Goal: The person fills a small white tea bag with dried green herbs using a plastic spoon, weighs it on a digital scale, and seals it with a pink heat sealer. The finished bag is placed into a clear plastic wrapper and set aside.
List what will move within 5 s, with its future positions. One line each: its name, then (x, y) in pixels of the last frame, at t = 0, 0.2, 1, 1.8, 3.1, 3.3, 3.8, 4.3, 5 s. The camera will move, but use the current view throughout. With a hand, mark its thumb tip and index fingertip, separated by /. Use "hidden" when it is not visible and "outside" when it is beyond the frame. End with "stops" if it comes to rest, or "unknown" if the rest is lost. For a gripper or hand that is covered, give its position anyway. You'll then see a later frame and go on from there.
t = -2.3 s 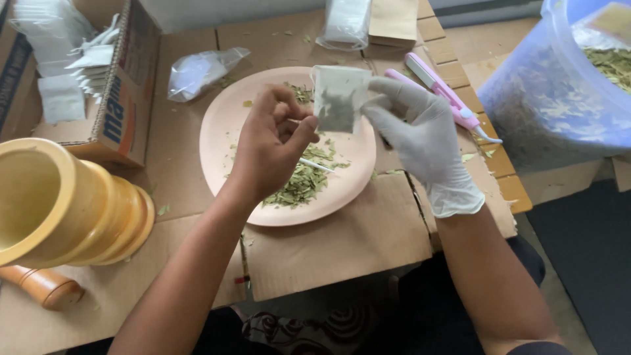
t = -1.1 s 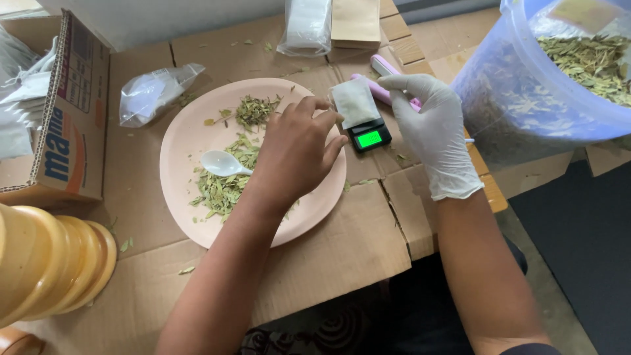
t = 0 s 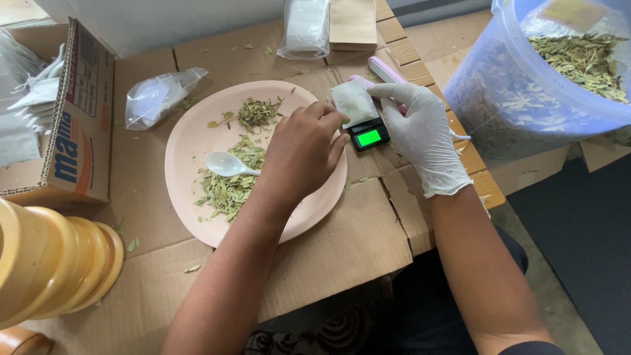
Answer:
white filled tea bag: (354, 103) (354, 103) (357, 101) (359, 102) (342, 92) (344, 96) (334, 91) (337, 96) (339, 99)
pink heat sealer: (388, 81) (388, 81) (388, 81) (388, 81) (395, 92) (398, 95) (395, 72) (362, 95) (362, 97)
left hand: (343, 137)/(343, 123) (343, 138)/(342, 123) (342, 136)/(342, 121) (342, 137)/(343, 121) (345, 107)/(347, 98) (341, 97)/(349, 104) (330, 92)/(337, 96) (327, 88)/(341, 92) (329, 88)/(343, 93)
right hand: (383, 101)/(368, 89) (383, 101)/(368, 89) (384, 113)/(360, 112) (392, 106)/(368, 95) (386, 108)/(406, 70) (395, 114)/(412, 102) (388, 91)/(399, 59) (354, 115)/(378, 79) (354, 114)/(374, 87)

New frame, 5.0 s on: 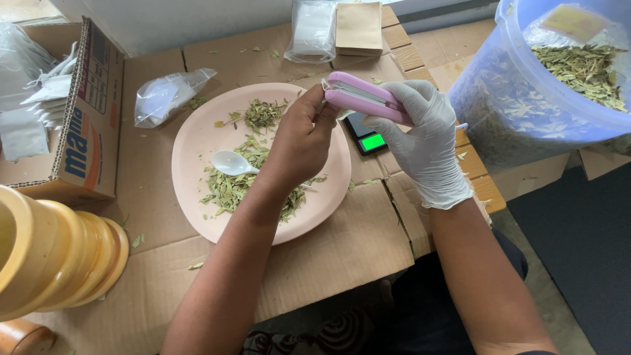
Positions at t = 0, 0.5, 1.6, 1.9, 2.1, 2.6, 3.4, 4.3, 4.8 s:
white filled tea bag: (345, 103) (345, 103) (344, 104) (344, 104) (344, 104) (343, 113) (317, 113) (338, 128) (356, 114)
pink heat sealer: (370, 100) (369, 100) (369, 100) (370, 100) (369, 100) (369, 102) (367, 104) (362, 115) (379, 106)
left hand: (337, 91)/(350, 97) (336, 92)/(350, 95) (336, 92)/(349, 96) (335, 91)/(349, 95) (335, 91)/(349, 95) (336, 92)/(351, 92) (350, 111)/(343, 85) (361, 117)/(354, 99) (361, 114)/(356, 97)
right hand: (360, 117)/(380, 91) (360, 118)/(379, 92) (361, 118)/(379, 91) (360, 118)/(378, 91) (361, 118)/(379, 91) (363, 119)/(379, 92) (360, 118)/(377, 85) (364, 121)/(368, 127) (392, 107)/(386, 126)

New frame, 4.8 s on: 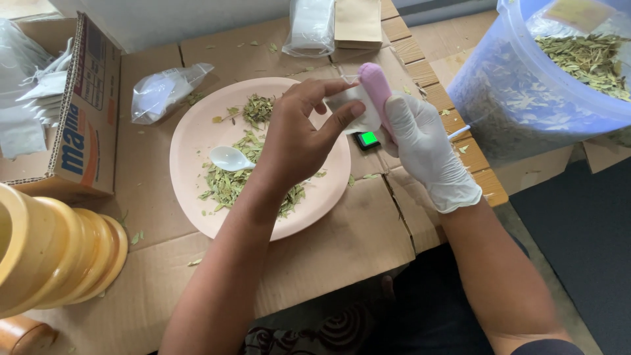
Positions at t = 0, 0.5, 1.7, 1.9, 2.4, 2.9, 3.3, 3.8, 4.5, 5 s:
white filled tea bag: (355, 106) (355, 103) (356, 117) (333, 123) stops
pink heat sealer: (379, 98) (385, 97) (383, 96) (361, 116) (363, 112) stops
left hand: (359, 106)/(354, 89) (353, 98)/(347, 98) (359, 104)/(342, 78) (372, 118)/(355, 85) (370, 122)/(357, 93) (367, 119)/(353, 95) (366, 121)/(352, 98) (371, 119)/(354, 96) stops
right hand: (391, 98)/(386, 118) (398, 83)/(384, 124) (398, 99)/(373, 87) (359, 125)/(356, 120) (361, 124)/(366, 117) (361, 125)/(364, 121) stops

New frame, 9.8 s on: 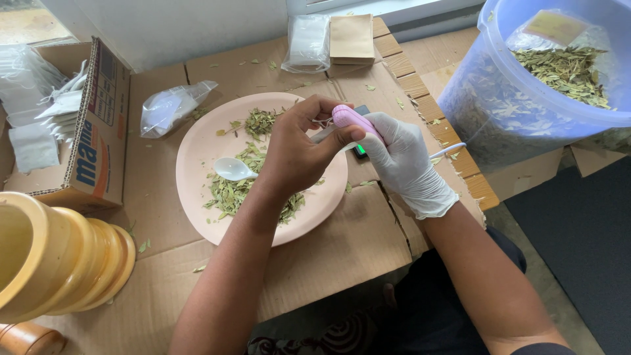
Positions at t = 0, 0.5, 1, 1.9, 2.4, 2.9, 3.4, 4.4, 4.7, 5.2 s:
white filled tea bag: (324, 134) (324, 135) (325, 134) (314, 96) (322, 97) (252, 71) outside outside outside outside
pink heat sealer: (358, 123) (358, 124) (358, 123) (402, 107) (426, 123) stops
left hand: (366, 133)/(349, 108) (366, 132)/(350, 109) (366, 132)/(350, 109) (298, 89)/(285, 89) (312, 101)/(314, 85) (291, 109)/(283, 69) (138, 133)/(148, 77) (59, 115)/(71, 99) (52, 115)/(62, 102) (58, 113)/(60, 91)
right hand: (359, 133)/(359, 134) (358, 133)/(358, 135) (359, 133)/(358, 134) (388, 112)/(412, 88) (361, 123)/(359, 86) (324, 116)/(318, 87) (182, 110)/(174, 76) (66, 98)/(63, 92) (77, 100)/(80, 101) (65, 102)/(71, 101)

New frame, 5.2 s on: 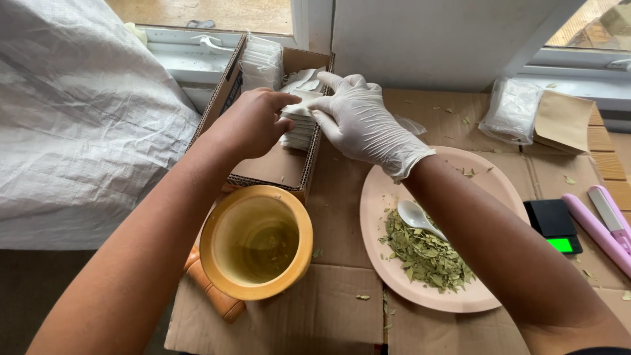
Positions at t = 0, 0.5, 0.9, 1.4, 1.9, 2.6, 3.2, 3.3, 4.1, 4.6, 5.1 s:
white filled tea bag: (304, 103) (364, 132) (427, 163) stops
crumpled clear plastic wrapper with white contents: (410, 126) (410, 126) (410, 126) (429, 137) (441, 143) (472, 181) (473, 186) (474, 186) (481, 195) (482, 205) (488, 202)
left hand: (291, 120)/(296, 101) (354, 140)/(373, 107) (418, 165)/(425, 138) (395, 155)/(398, 139) (410, 143)/(416, 138) (451, 186)/(451, 154) (438, 176)/(433, 173) (437, 175)/(433, 173) (440, 182)/(437, 186) (453, 194)/(448, 196) (454, 191)/(449, 188)
right hand: (313, 120)/(310, 116) (375, 123)/(361, 103) (447, 151)/(440, 131) (474, 170)/(467, 146) (480, 172)/(479, 150) (479, 176)/(490, 171) (489, 181)/(505, 185) (486, 184)/(502, 188) (480, 194)/(480, 182) (477, 192)/(487, 194) (481, 194)/(495, 188)

